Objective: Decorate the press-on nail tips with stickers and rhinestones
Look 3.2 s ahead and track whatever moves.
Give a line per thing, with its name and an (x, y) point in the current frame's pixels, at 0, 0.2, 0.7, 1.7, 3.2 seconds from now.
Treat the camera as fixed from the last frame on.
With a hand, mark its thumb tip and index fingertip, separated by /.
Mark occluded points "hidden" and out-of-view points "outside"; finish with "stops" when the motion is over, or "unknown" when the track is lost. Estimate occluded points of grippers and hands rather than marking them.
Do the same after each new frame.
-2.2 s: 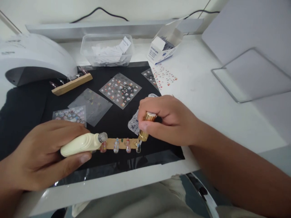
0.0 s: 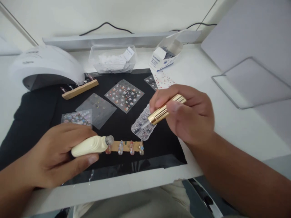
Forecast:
cream nail polish bottle: (91, 146) (94, 143) (86, 132) (71, 114) (27, 106)
gold polish cap with brush: (167, 109) (162, 114) (155, 118) (72, 95) outside
right hand: (162, 101)/(157, 110) (165, 107)/(153, 110) (156, 115)/(145, 115) (39, 105)/(56, 105) (244, 128)/(235, 123)

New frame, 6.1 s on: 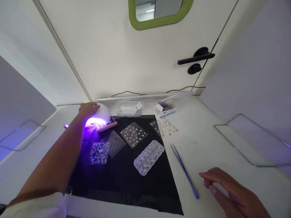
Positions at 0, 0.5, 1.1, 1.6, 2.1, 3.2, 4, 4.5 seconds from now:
wooden stand with nail tips: (107, 127) (107, 127) (107, 126) (108, 128) (107, 132) (116, 169) (113, 176) (113, 180)
left hand: (99, 106)/(96, 103) (96, 127)/(94, 123) (101, 130)/(99, 127) (101, 134)/(100, 131) (100, 137)/(98, 134) (101, 169)/(105, 167) (104, 163)/(106, 163) (93, 191)/(99, 172)
right hand: (210, 184)/(200, 178) (206, 180)/(197, 175) (203, 174)/(198, 169) unknown

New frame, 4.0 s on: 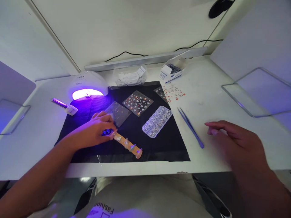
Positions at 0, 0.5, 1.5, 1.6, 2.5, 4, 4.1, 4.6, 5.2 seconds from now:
left hand: (114, 134)/(116, 133) (109, 158)/(112, 142) (115, 148)/(115, 152) (113, 149)/(115, 149) (119, 148)/(120, 150) (109, 153)/(109, 150) (110, 152)/(111, 150) (121, 152)/(119, 138) (120, 147)/(123, 137)
right hand: (210, 129)/(204, 126) (177, 167)/(169, 164) (150, 162)/(142, 151) (150, 161)/(142, 150) (149, 161)/(142, 149) (150, 159)/(142, 148) (150, 160)/(142, 148) (149, 160)/(140, 146) (149, 161)/(140, 146)

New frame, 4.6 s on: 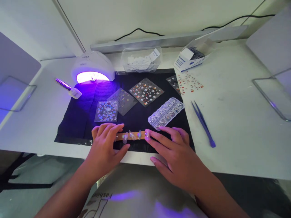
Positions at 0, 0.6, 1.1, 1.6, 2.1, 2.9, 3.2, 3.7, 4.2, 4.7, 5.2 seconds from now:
left hand: (124, 140)/(123, 127) (123, 136)/(127, 126) (124, 135)/(128, 125) (120, 135)/(125, 125) (120, 134)/(125, 127) (123, 140)/(126, 123) (130, 137)/(135, 123) (130, 135)/(136, 124) stops

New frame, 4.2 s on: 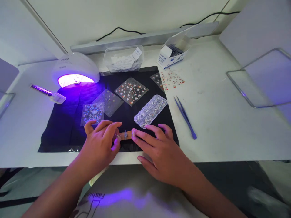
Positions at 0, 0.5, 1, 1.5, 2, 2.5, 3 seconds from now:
wooden stand with nail tips: (119, 136) (119, 136) (119, 136) (127, 136) (129, 136) (128, 136) (117, 137)
left hand: (116, 134)/(122, 125) (116, 133)/(122, 125) (115, 134)/(122, 125) (123, 135)/(131, 124) (123, 133)/(131, 123) (123, 133)/(130, 122) (102, 141)/(105, 120)

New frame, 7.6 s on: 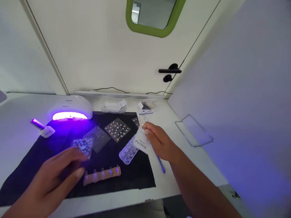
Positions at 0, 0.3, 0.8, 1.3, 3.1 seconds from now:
white alcohol pad packet: (142, 140) (127, 149) (126, 147) (123, 149) (96, 138)
left hand: (90, 164)/(93, 154) (120, 148)/(122, 146) (119, 147)/(121, 147) (115, 143)/(119, 144) (89, 136)/(87, 138)
right hand: (141, 128)/(142, 134) (130, 139)/(134, 146) (130, 139)/(131, 144) (126, 142)/(126, 144) (152, 105)/(154, 101)

